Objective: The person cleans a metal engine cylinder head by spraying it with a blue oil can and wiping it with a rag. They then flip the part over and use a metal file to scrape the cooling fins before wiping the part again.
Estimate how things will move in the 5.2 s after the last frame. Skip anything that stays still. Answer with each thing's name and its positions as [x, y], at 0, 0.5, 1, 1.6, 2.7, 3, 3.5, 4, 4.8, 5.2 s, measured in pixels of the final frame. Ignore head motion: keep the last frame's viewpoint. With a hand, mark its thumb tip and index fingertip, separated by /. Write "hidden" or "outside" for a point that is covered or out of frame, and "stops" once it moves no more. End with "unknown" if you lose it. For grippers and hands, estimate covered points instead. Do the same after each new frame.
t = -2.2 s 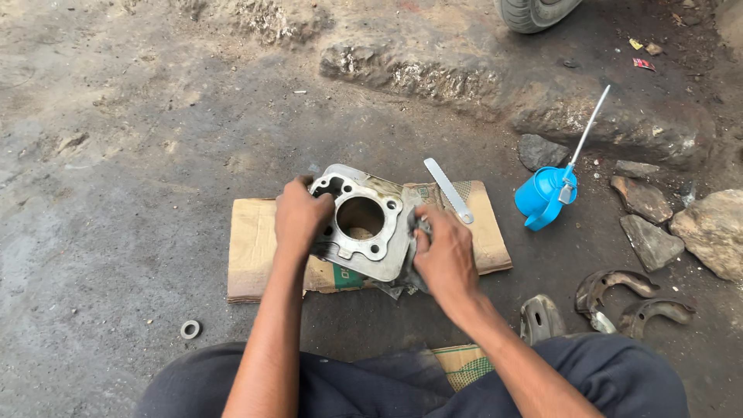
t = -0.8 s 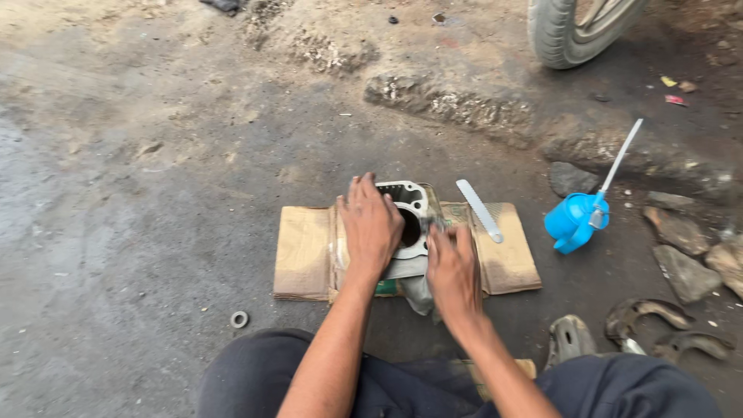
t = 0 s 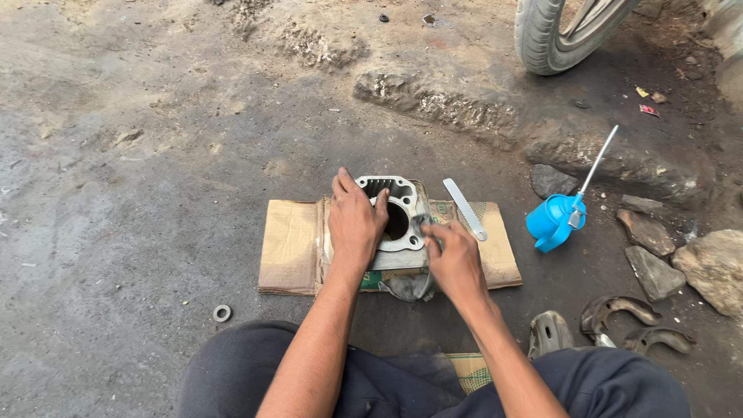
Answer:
grey cloth rag: [412, 276] [426, 281] [425, 272] [430, 204] [434, 283] [425, 285] [422, 261] [432, 262] [424, 268] [417, 257]
left hand: [384, 191]/[339, 168] [387, 195]/[346, 165] [388, 183]/[347, 181] [384, 186]/[344, 176] [391, 195]/[353, 174] [392, 198]/[351, 168] [378, 199]/[314, 185] [378, 202]/[319, 197] stops
right hand: [426, 241]/[425, 229] [426, 206]/[430, 202] [428, 191]/[428, 182] [441, 230]/[426, 199] [413, 204]/[439, 182] [390, 300]/[421, 259] [389, 275]/[431, 231] [392, 299]/[407, 243] [441, 251]/[449, 250] [403, 271]/[401, 241]

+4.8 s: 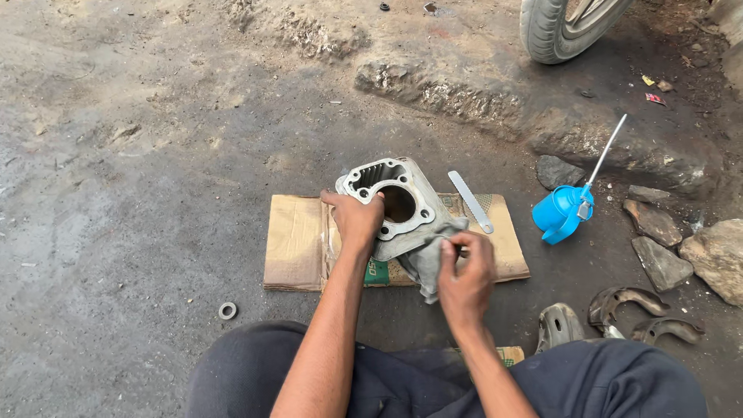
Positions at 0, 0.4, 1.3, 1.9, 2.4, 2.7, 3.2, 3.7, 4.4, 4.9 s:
finned metal engine cylinder: [394, 207] [393, 208] [393, 208] [392, 208] [391, 210] [383, 213] [410, 208] [385, 210] [388, 213] [401, 194]
grey cloth rag: [428, 261] [422, 250] [427, 254] [421, 250] [417, 255] [408, 228] [392, 233] [405, 242] [454, 280] [507, 257]
left hand: [381, 198]/[320, 193] [380, 197]/[322, 193] [381, 198]/[325, 193] [380, 197]/[324, 196] [353, 170]/[329, 201] [318, 174]/[358, 180] [311, 185]/[350, 189] [302, 183]/[345, 196] [316, 182]/[346, 195] [438, 236]/[419, 200]
right hand: [445, 244]/[453, 242] [408, 264]/[406, 235] [403, 276]/[397, 245] [403, 272]/[402, 241] [409, 258]/[404, 241] [355, 262]/[364, 217] [349, 214]/[348, 178] [408, 189]/[402, 180] [484, 271]/[448, 265] [514, 237]/[513, 231]

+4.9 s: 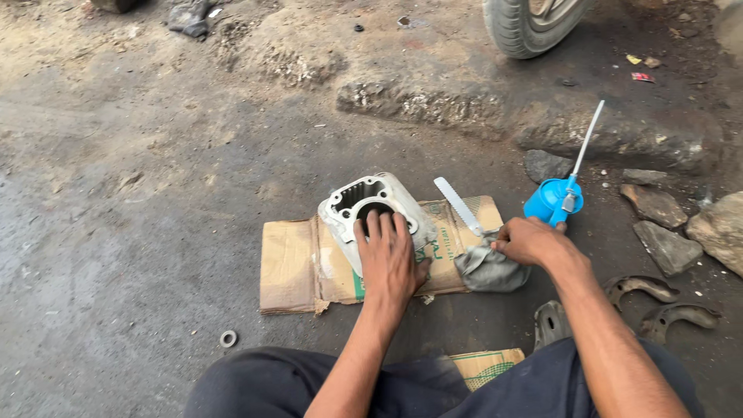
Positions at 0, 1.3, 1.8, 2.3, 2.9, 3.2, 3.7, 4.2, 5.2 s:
finned metal engine cylinder: [374, 218] [382, 209] [390, 213] [383, 223] [388, 220] [383, 213] [384, 216] [384, 217] [391, 225]
blue oil can: [554, 202] [554, 202] [558, 204] [562, 193] [523, 240] [526, 240] [522, 243] [530, 244] [547, 238]
left hand: [415, 255]/[392, 221] [378, 218]/[362, 173] [379, 233]/[362, 194] [362, 233]/[361, 196] [385, 232]/[363, 192] [384, 229]/[355, 187] [382, 231]/[355, 193] [384, 234]/[356, 195] [381, 250]/[368, 204]
right hand: [497, 245]/[498, 239] [563, 197]/[556, 208] [582, 185]/[567, 204] [616, 164]/[612, 180] [559, 199]/[563, 200] [562, 196]/[568, 196] [561, 198]/[568, 197] [571, 194]/[578, 196] [589, 198]/[590, 192]

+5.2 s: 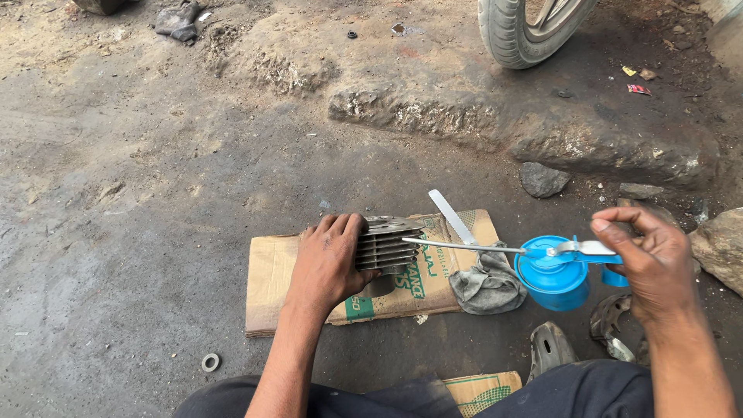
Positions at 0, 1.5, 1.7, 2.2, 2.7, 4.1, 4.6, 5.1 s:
finned metal engine cylinder: [384, 250] [366, 225] stops
blue oil can: [554, 273] [474, 276] [477, 278] [475, 278] [463, 279] [445, 283] [459, 282] [460, 282]
left hand: [373, 275]/[360, 226] [337, 219]/[322, 188] stops
right hand: [599, 225]/[599, 218] [516, 234]/[507, 243] [519, 233]/[509, 244] [522, 233]/[511, 243] [508, 236]/[499, 246] [489, 240]/[492, 240] [502, 239]/[510, 240] [505, 240]/[514, 239]

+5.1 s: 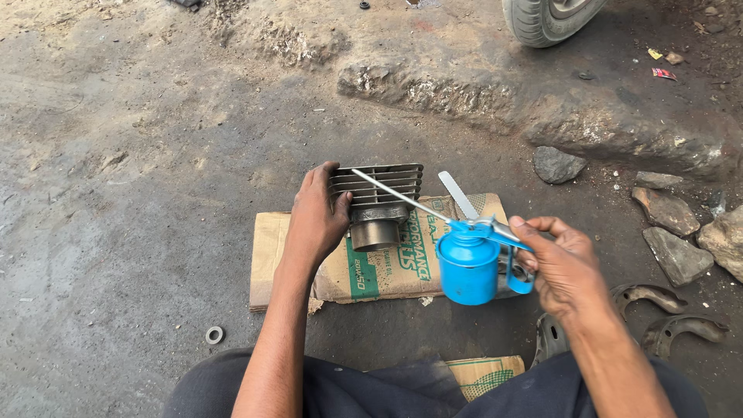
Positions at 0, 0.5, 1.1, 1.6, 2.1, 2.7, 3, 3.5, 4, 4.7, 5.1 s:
finned metal engine cylinder: [376, 202] [379, 203] [380, 205] [379, 205] [379, 209] [378, 202] [383, 217] [388, 234] [389, 234] [375, 207] [380, 211]
blue oil can: [469, 265] [448, 267] [462, 266] [452, 268] [552, 231] [540, 258] [546, 253] [567, 234] [566, 233] [562, 227] [511, 257]
left hand: [347, 194]/[334, 162] [348, 195]/[336, 164] [350, 198]/[338, 167] [350, 199]/[338, 170] [350, 201]/[337, 174] [358, 227]/[333, 158] [355, 246]/[341, 186] [355, 276]/[349, 206] [357, 276]/[350, 206] [357, 229]/[333, 168] [360, 234]/[340, 181]
right hand: [518, 224]/[527, 224] [493, 224]/[502, 225] [509, 223]/[521, 221] [498, 225]/[512, 222] [627, 199]/[633, 210] [606, 205]/[596, 215] [617, 203]/[609, 213] [655, 202]/[642, 200] [655, 201]/[647, 205] [654, 198]/[650, 209] [563, 217]/[573, 211]

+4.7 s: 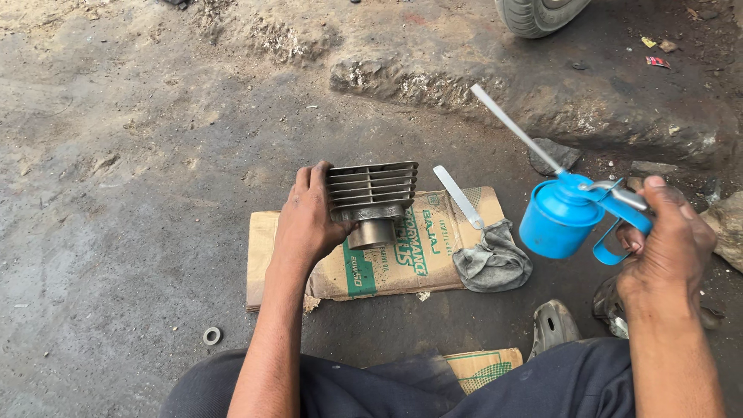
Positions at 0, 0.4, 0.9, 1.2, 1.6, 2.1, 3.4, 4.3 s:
blue oil can: [561, 217] [508, 249] [502, 262] [505, 251] [509, 249] [528, 246] [541, 247] [549, 229]
left hand: [353, 224]/[326, 163] [355, 229]/[334, 176] [359, 229]/[333, 178] [359, 232]/[334, 177] [358, 232]/[333, 176] [358, 233]/[334, 174] [358, 233]/[333, 175] [359, 228]/[326, 178]
right hand: [654, 185]/[649, 196] [561, 206]/[570, 200] [540, 217]/[548, 205] [550, 209]/[557, 201] [558, 209]/[563, 200] [581, 205]/[586, 201] [600, 204]/[602, 198] [556, 229]/[570, 227]

